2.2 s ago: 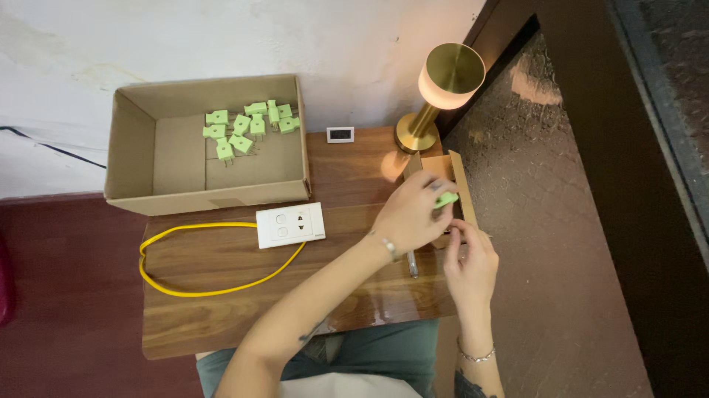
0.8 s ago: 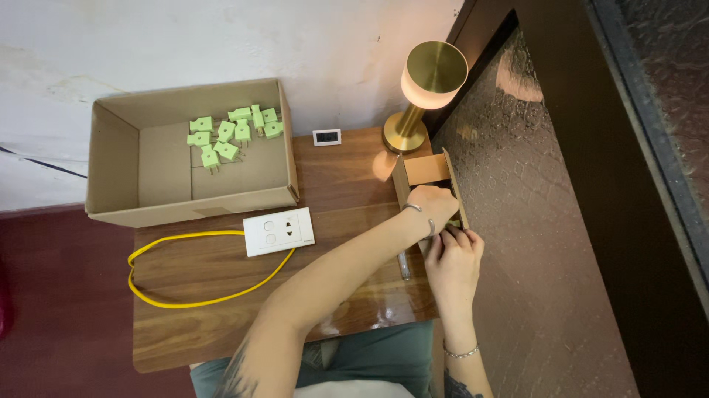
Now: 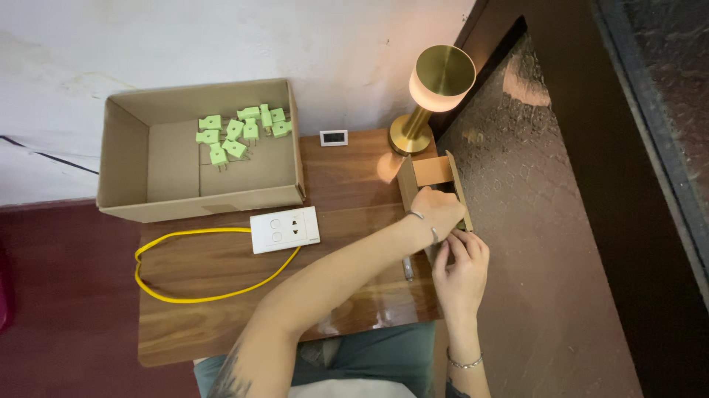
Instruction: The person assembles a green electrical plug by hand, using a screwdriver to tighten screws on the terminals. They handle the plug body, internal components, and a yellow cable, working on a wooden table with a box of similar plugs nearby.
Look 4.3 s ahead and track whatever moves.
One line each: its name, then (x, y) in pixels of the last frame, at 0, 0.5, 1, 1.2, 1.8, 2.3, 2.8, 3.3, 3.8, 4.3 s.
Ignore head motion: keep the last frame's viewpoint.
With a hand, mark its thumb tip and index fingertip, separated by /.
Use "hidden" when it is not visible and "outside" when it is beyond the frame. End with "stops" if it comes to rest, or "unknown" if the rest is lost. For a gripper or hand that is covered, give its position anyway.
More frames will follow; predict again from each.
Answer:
green plug: (266, 115) (266, 115) (266, 115) (266, 115) hidden hidden (347, 219) (354, 253) stops
left hand: (446, 213)/(448, 218) (444, 213)/(446, 222) (373, 178)/(389, 168) (259, 153)/(259, 160) (264, 130)/(274, 121) (261, 112)/(262, 114) (341, 226)/(339, 213) (347, 262)/(364, 241) (359, 261)/(347, 246) (362, 263)/(349, 251)
right hand: (442, 243)/(442, 235) (443, 256)/(441, 249) (362, 268)/(353, 258) (359, 265)/(351, 257) (361, 261)/(352, 257) (360, 260)/(351, 257) (362, 260)/(355, 248) (357, 264)/(355, 246) (362, 263)/(354, 241) (394, 265)/(389, 255)

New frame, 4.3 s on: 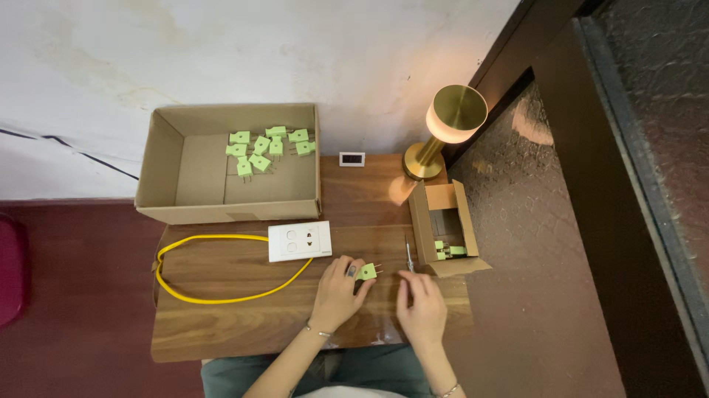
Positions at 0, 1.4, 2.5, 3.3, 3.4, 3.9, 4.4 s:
clear-handled screwdriver: (410, 262) (405, 272) (384, 250) (382, 250) (381, 251) (379, 250) (373, 253)
right hand: (401, 283)/(397, 273) (404, 278)/(402, 276) (370, 253)/(382, 255) (367, 254)/(380, 256) (364, 254)/(378, 256) (363, 254)/(377, 256) (360, 256)/(372, 257)

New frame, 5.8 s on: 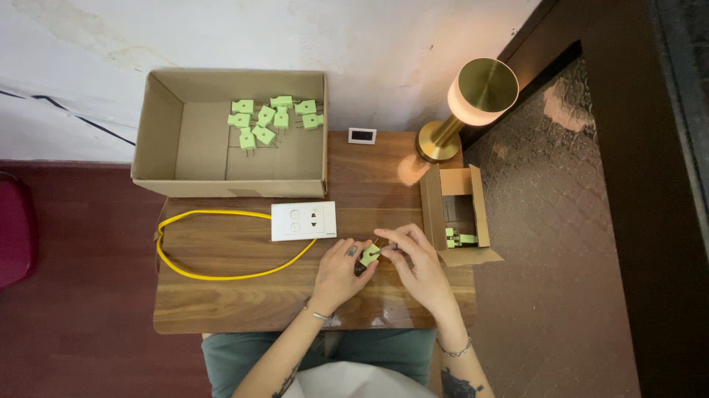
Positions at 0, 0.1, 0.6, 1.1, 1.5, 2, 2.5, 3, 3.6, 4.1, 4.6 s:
clear-handled screwdriver: (389, 248) (391, 248) (398, 247) (396, 246) (392, 248) (390, 246) (393, 248) (390, 252) (384, 254) (382, 254) (374, 256)
right hand: (381, 249)/(372, 232) (375, 250)/(376, 230) (383, 239)/(397, 239) (375, 240)/(392, 242) (371, 241)/(388, 241) (369, 240)/(386, 239) (372, 243)/(388, 242) (370, 248)/(385, 245) (382, 253)/(370, 243) (369, 255)/(377, 247) (375, 261)/(364, 233)

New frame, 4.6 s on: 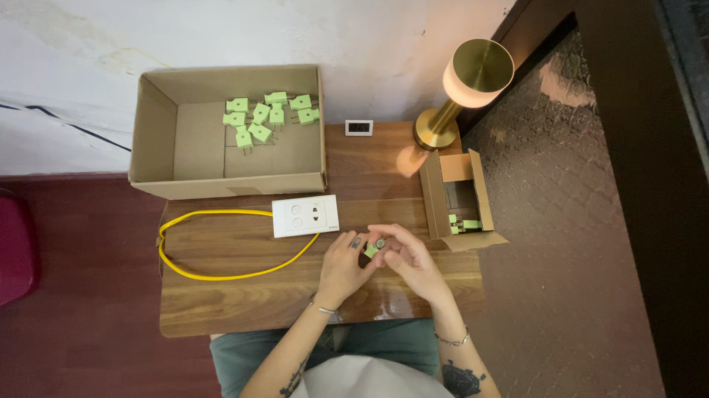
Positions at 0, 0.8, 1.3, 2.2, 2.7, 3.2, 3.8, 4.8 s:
clear-handled screwdriver: (379, 244) (382, 240) (388, 236) (390, 237) (391, 242) (391, 242) (399, 238) (389, 243)
right hand: (380, 249)/(367, 222) (378, 246)/(371, 223) (384, 237)/(373, 228) (391, 238)/(378, 220) (376, 246)/(380, 238) (379, 247)/(379, 222) (387, 238)/(387, 227) (381, 244)/(384, 237)

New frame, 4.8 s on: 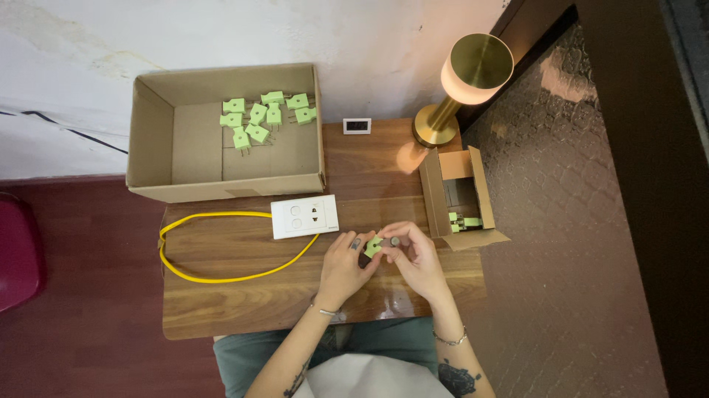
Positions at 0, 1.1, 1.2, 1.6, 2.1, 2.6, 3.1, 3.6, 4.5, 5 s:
clear-handled screwdriver: (389, 242) (390, 243) (390, 242) (391, 239) (387, 244) (396, 247) (397, 253) (398, 264) (425, 251) (427, 246)
right hand: (381, 243)/(384, 236) (375, 248)/(373, 236) (379, 245)/(373, 229) (374, 252)/(377, 221) (380, 243)/(374, 234) (375, 249)/(386, 233) (393, 238)/(373, 230) (374, 249)/(378, 237) (419, 253)/(429, 256) (416, 253)/(427, 248)

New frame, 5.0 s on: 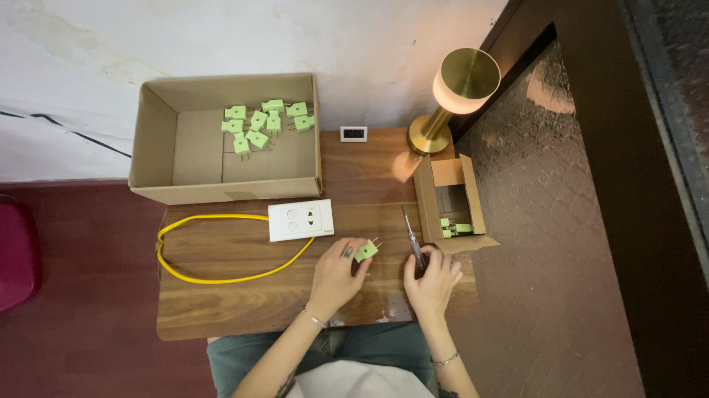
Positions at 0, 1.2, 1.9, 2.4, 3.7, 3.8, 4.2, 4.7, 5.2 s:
right hand: (409, 258)/(420, 254) (371, 267)/(364, 256) (368, 268)/(365, 249) (367, 268)/(365, 250) (381, 241)/(380, 222) (381, 241)/(378, 223) (380, 241)/(376, 227) (388, 237)/(379, 222) (386, 242)/(378, 232)

